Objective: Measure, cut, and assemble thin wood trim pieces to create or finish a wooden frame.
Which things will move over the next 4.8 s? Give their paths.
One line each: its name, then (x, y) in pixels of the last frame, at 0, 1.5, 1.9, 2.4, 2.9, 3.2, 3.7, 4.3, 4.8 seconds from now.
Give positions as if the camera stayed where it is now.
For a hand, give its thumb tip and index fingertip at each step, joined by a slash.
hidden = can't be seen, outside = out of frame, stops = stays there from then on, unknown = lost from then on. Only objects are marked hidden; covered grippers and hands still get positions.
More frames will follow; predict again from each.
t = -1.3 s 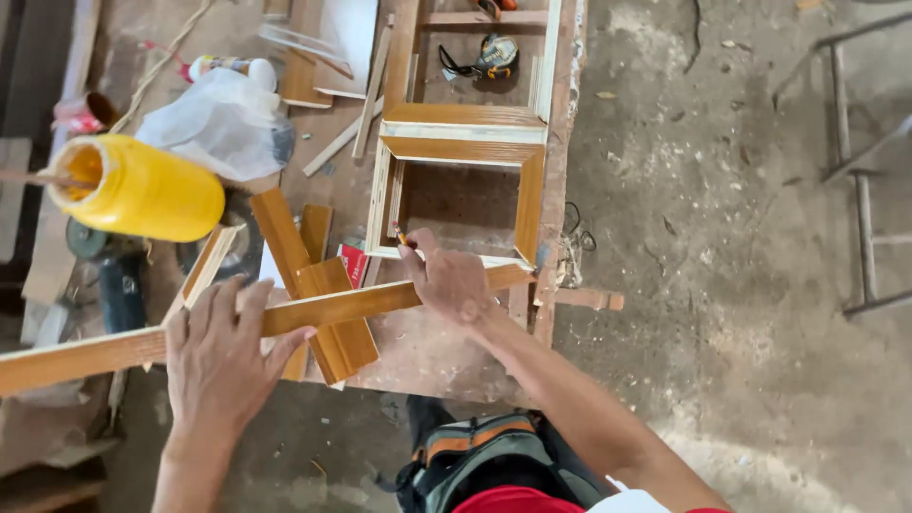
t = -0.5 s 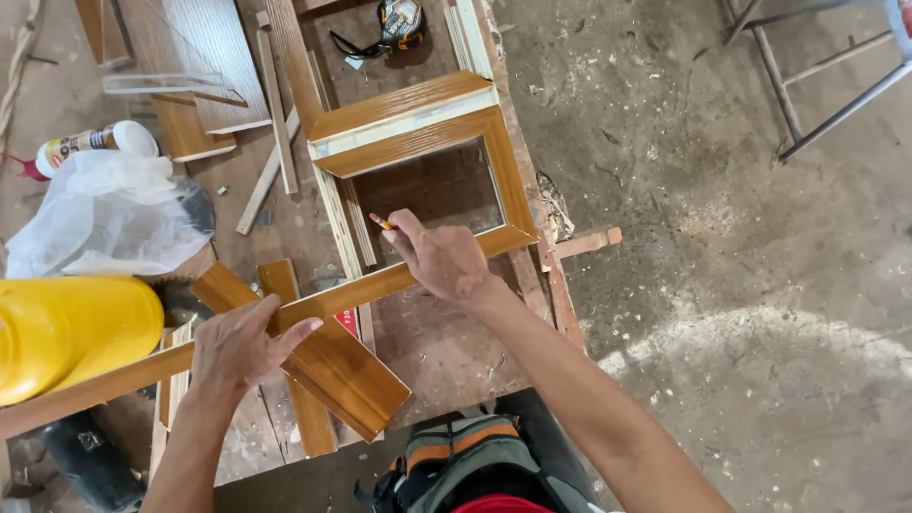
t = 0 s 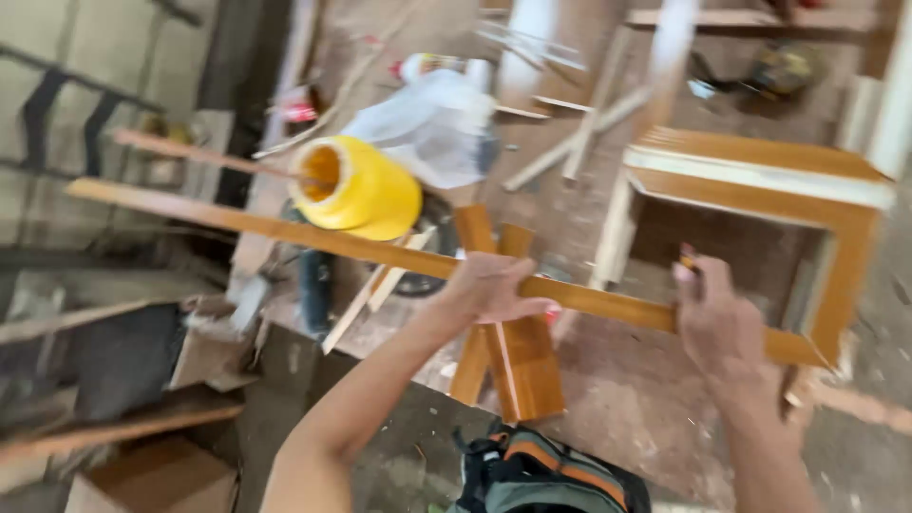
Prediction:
long wood trim strip: (435, 265) (444, 259) (441, 256) (462, 250) (465, 252) (467, 249) (466, 249) (470, 247) (451, 246)
yellow plastic glue jar with stick: (356, 190) (392, 115) (414, 102) stops
left hand: (553, 309)/(516, 280) (418, 144)/(362, 117) (484, 200)/(462, 177) (558, 282)/(530, 273) (555, 283)/(524, 275) (555, 284)/(526, 270) (560, 282)/(527, 267) (608, 288)/(576, 285) (600, 287)/(574, 288)

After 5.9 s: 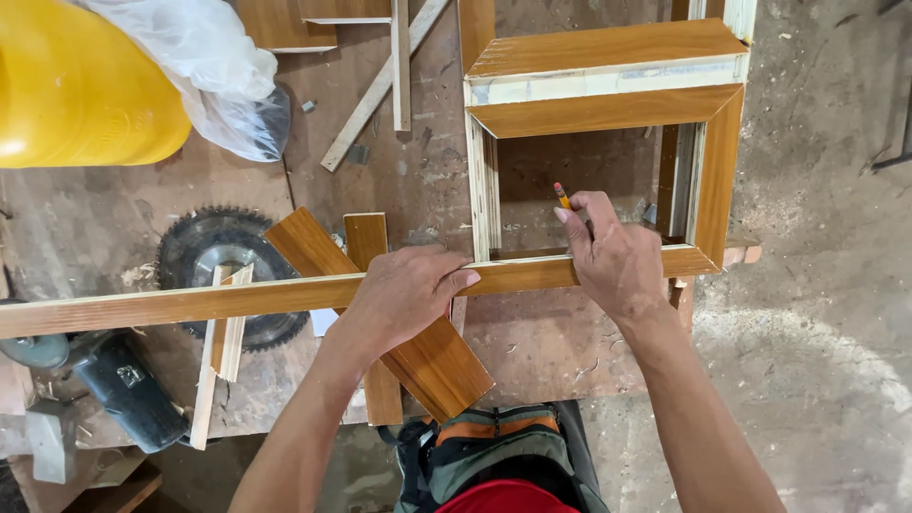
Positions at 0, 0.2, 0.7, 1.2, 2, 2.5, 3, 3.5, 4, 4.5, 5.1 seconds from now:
long wood trim strip: (292, 296) (299, 291) (329, 289) (338, 289) (329, 294) (333, 298) (331, 298) (274, 304) stops
yellow pencil: (563, 198) (566, 198) (665, 254) (769, 314) (790, 305) (746, 305) (750, 302) (601, 306) (516, 298) stops
left hand: (474, 273)/(459, 280) (474, 273)/(458, 280) (477, 274)/(472, 266) (479, 274)/(472, 263) (477, 276)/(469, 267) (478, 276)/(469, 265) (473, 277)/(467, 268) (473, 277)/(469, 273) stops
right hand: (564, 212)/(577, 207) (567, 210)/(579, 205) (613, 237)/(620, 227) (780, 315)/(769, 310) (788, 305)/(772, 299) (751, 303)/(737, 300) (753, 304)/(740, 298) (596, 307)/(594, 301) (505, 303)/(505, 294) stops

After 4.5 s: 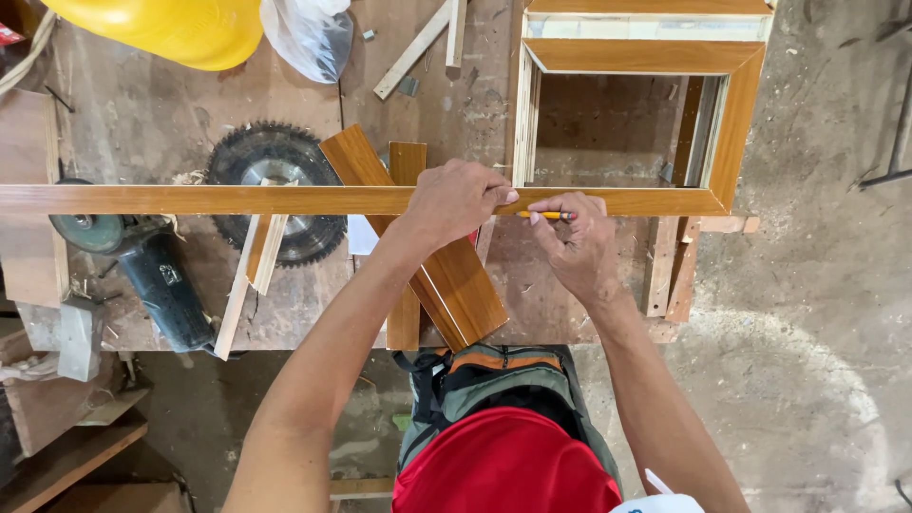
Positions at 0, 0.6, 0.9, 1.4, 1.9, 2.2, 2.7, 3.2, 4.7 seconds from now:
long wood trim strip: (325, 200) (327, 199) (328, 199) (331, 198) (331, 198) (333, 198) (332, 198) (332, 200) outside
yellow pencil: (546, 215) (545, 213) (544, 213) (547, 211) (544, 212) (546, 212) (546, 213) (547, 211) outside
left hand: (511, 193)/(507, 198) (511, 191)/(508, 197) (511, 192)/(506, 198) (512, 192)/(505, 201) (510, 191)/(506, 197) (511, 192)/(506, 198) (512, 192)/(505, 197) (512, 194)/(508, 196) outside
right hand: (533, 216)/(538, 211) (531, 217)/(535, 211) (533, 215)/(535, 209) (534, 215)/(536, 209) (533, 215)/(536, 208) (532, 214)/(537, 208) (533, 215)/(536, 210) (532, 212)/(535, 207) outside

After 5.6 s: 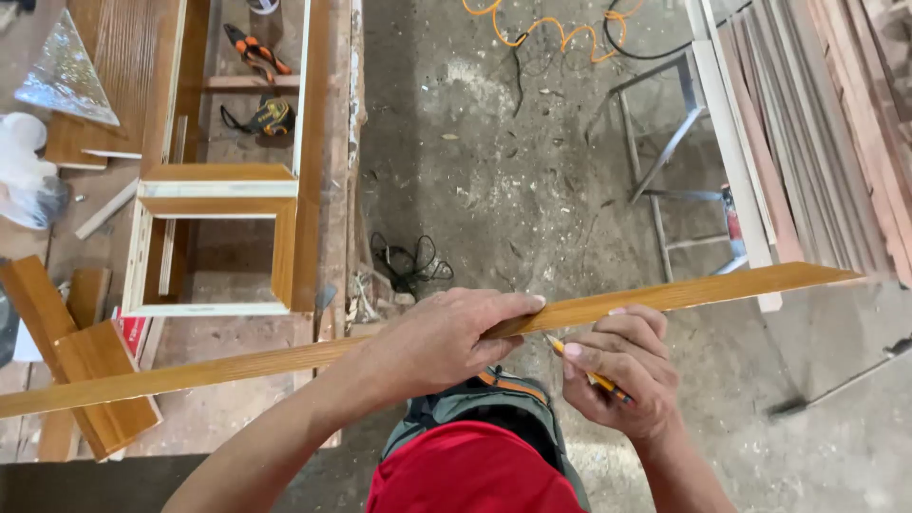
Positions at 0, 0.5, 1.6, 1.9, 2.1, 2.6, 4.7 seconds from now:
long wood trim strip: (314, 356) (451, 200) outside outside outside outside outside
yellow pencil: (590, 372) (691, 199) outside outside outside outside hidden
left hand: (517, 346)/(536, 302) (624, 183)/(636, 143) outside outside outside outside outside
right hand: (568, 349)/(573, 349) (663, 186)/(674, 173) outside outside outside outside outside

